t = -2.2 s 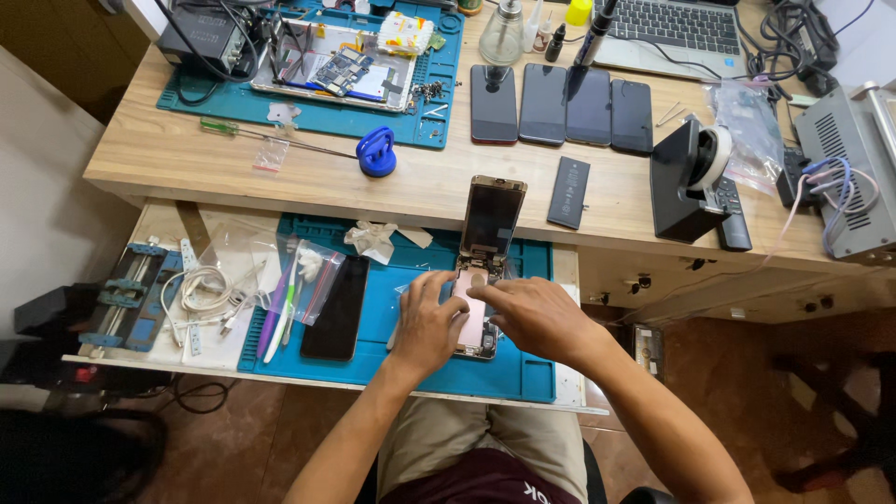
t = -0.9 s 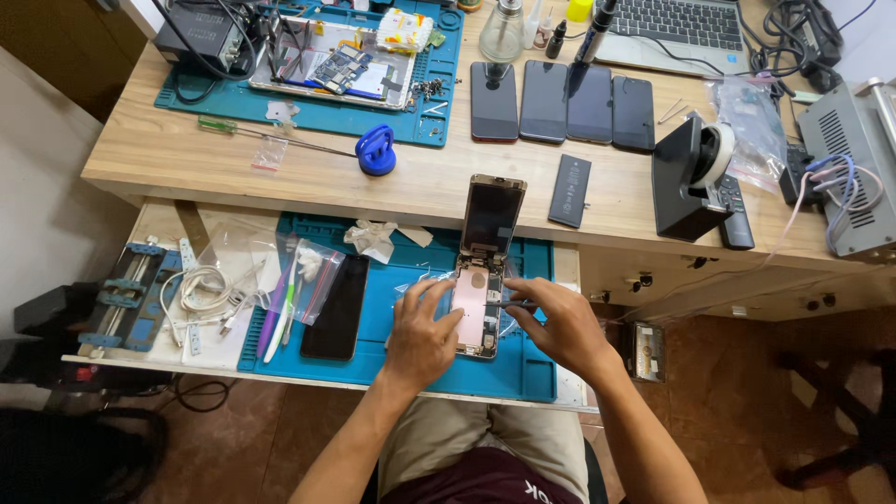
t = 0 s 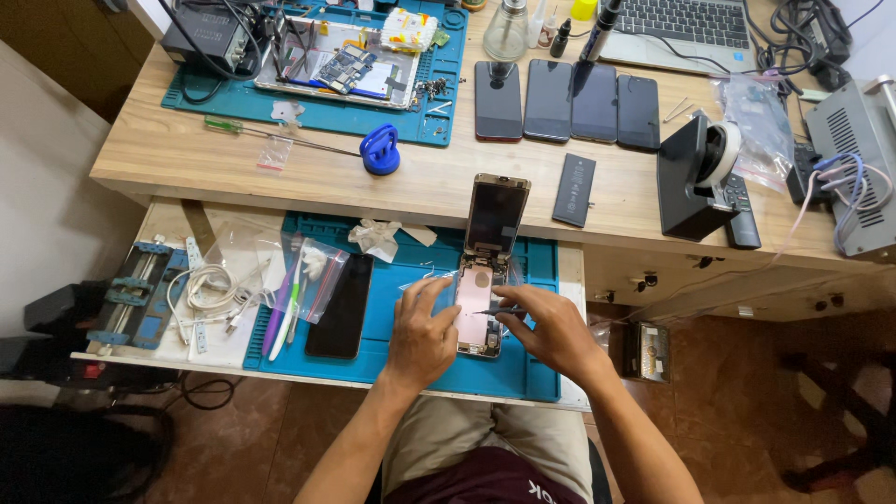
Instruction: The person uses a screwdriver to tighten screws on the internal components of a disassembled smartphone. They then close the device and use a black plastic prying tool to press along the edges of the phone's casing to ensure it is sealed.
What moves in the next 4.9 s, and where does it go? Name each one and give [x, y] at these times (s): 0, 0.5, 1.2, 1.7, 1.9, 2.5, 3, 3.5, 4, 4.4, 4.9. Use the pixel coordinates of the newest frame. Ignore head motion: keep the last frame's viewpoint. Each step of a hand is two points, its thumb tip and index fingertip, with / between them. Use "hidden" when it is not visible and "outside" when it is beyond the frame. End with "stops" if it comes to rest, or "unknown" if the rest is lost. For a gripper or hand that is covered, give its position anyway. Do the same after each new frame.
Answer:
silver precision screwdriver: [505, 311] [534, 315] [549, 317] [541, 317] [539, 320] [542, 319] [541, 325] [546, 323] [531, 316] stops
left hand: [441, 319]/[460, 312] [488, 306]/[492, 310] [494, 309]/[498, 310] [491, 310]/[494, 312] [492, 312]/[494, 317] [456, 305]/[474, 299] [482, 315]/[490, 317] [474, 315]/[486, 309] [476, 325]/[493, 322] [475, 326]/[492, 322] [464, 323]/[483, 311]
right hand: [502, 313]/[491, 288] [533, 322]/[538, 288] [545, 321]/[553, 285] [541, 317]/[549, 290] [535, 324]/[541, 296] [545, 317]/[554, 293] [543, 332]/[556, 301] [547, 327]/[556, 299] [527, 318]/[523, 301] stops

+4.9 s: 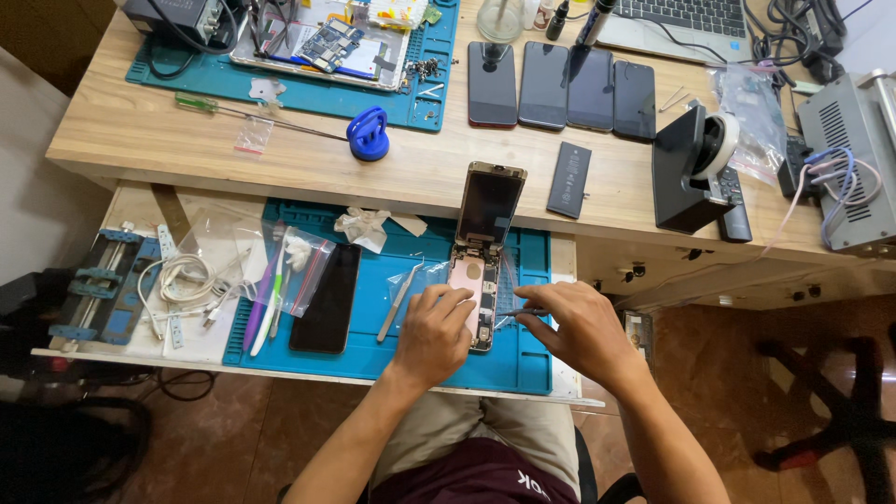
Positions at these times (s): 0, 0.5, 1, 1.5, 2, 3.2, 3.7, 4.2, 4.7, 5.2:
silver precision screwdriver: [525, 311] [524, 309] [522, 308] [518, 306] [498, 308] [497, 307] [496, 310] [517, 314] [498, 315] [512, 320]
left hand: [457, 318]/[476, 305] [462, 324]/[481, 312] [465, 326]/[485, 311] [463, 327]/[484, 310] [465, 327]/[484, 310] [468, 328]/[486, 313] [465, 330]/[484, 314] [420, 309]/[443, 286] [436, 303]/[450, 288] [462, 304]/[470, 305]
right hand: [523, 314]/[517, 295] [524, 311]/[517, 292] [518, 310]/[511, 291] [515, 307]/[508, 288] [501, 305]/[496, 293] [499, 311]/[479, 280] [498, 310]/[480, 290] [509, 315]/[505, 296] [491, 317]/[490, 302] [499, 323]/[508, 302]

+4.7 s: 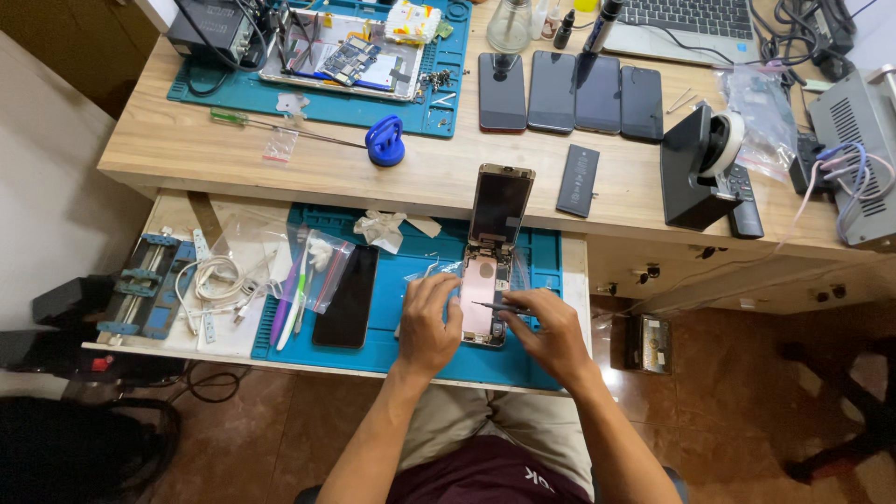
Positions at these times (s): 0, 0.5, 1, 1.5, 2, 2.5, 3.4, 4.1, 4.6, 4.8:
silver precision screwdriver: [508, 308] [521, 311] [553, 294] stops
left hand: [450, 297]/[463, 283] [474, 297]/[481, 299] [507, 277]/[509, 274] [505, 286]/[506, 281] [506, 287]/[508, 283] [504, 284]/[504, 281] [482, 273]/[488, 291] [496, 287]/[502, 280] stops
right hand: [502, 310]/[500, 295] [509, 314]/[517, 293] [547, 298]/[561, 276] [550, 301]/[562, 278] [553, 298]/[562, 282] [549, 300]/[559, 284] [556, 297]/[565, 282] [550, 297]/[560, 283] stops

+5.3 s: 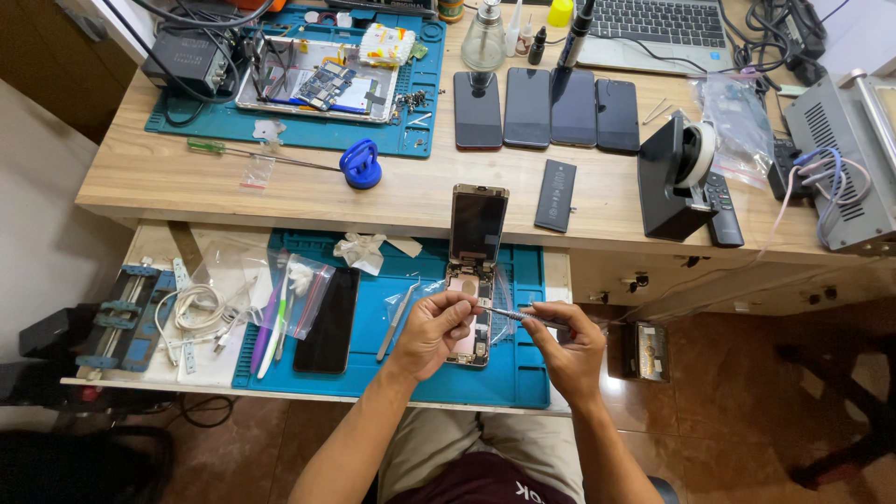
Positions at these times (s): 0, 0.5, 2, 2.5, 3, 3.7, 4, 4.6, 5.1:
silver precision screwdriver: [524, 318] [520, 319] [528, 320] [538, 311] [508, 305] [502, 304] [501, 305] [483, 301] [485, 304]
left hand: [469, 304]/[477, 300] [465, 306]/[472, 301] [440, 286]/[480, 308] [464, 332]/[474, 322] [473, 340]/[480, 319] stops
right hand: [525, 319]/[533, 304] [521, 321]/[528, 305] [528, 320]/[535, 298] [532, 313]/[539, 291] [510, 307]/[500, 288] [502, 304]/[489, 286] [501, 304]/[490, 284] [480, 306]/[478, 292] [492, 307]/[460, 281]

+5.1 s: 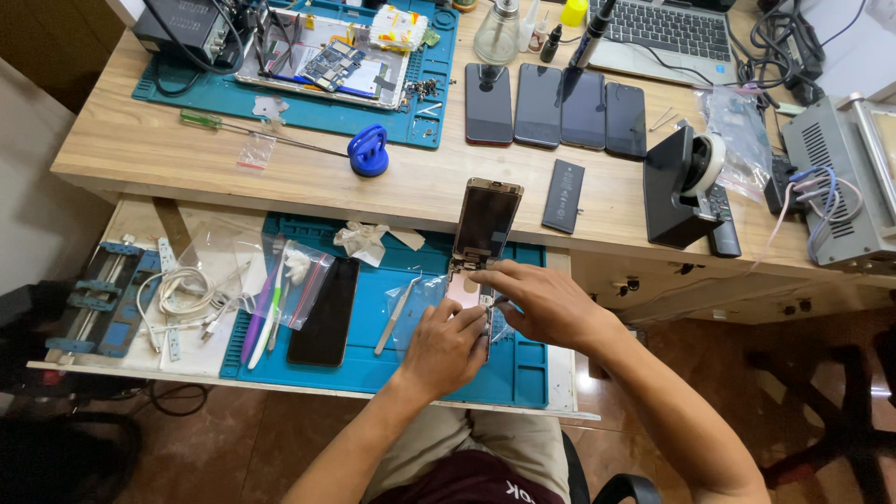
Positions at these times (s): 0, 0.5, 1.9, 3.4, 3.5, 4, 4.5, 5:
silver precision screwdriver: [497, 301] [494, 298] [498, 303] [549, 313] [540, 315] [553, 332] stops
left hand: [485, 337]/[486, 319] [486, 335]/[486, 319] [489, 334]/[489, 318] [490, 336]/[489, 319] [490, 335]/[488, 320] [462, 297]/[456, 276] [455, 306]/[455, 285] [454, 305]/[455, 288]
right hand: [503, 305]/[472, 277] [496, 297]/[488, 278] [500, 299]/[484, 277] [541, 311]/[544, 318] [531, 320]/[539, 327] [531, 251]/[541, 218] [513, 210]/[509, 177] [509, 247]/[499, 239]

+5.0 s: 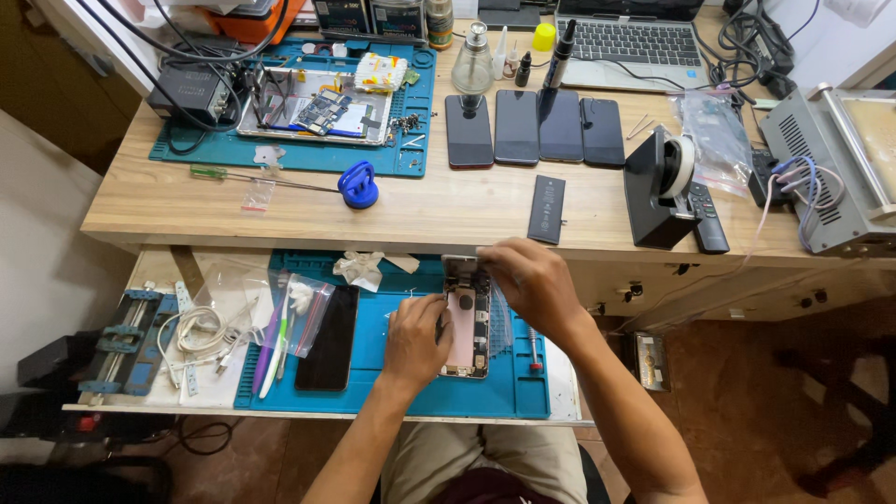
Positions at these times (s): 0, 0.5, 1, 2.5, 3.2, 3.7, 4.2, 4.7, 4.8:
rose gold smartphone with white front: [466, 318] [461, 326] [464, 327] [469, 259] [457, 258] [463, 265] [467, 266] [459, 262] [459, 261]
left hand: [448, 322]/[447, 305] [438, 312]/[439, 300] [455, 328]/[451, 311] [460, 259]/[471, 244] [462, 245]/[468, 228] [458, 241]/[467, 230] [450, 253]/[446, 207] [452, 252]/[427, 209] [454, 253]/[424, 210]
right hand: [488, 261]/[476, 255] [485, 368]/[476, 364] [475, 383]/[480, 365] [484, 282]/[491, 249] [482, 268]/[473, 254] [481, 269]/[473, 257] [489, 261]/[482, 250] [490, 266]/[467, 257] [489, 272]/[468, 260]

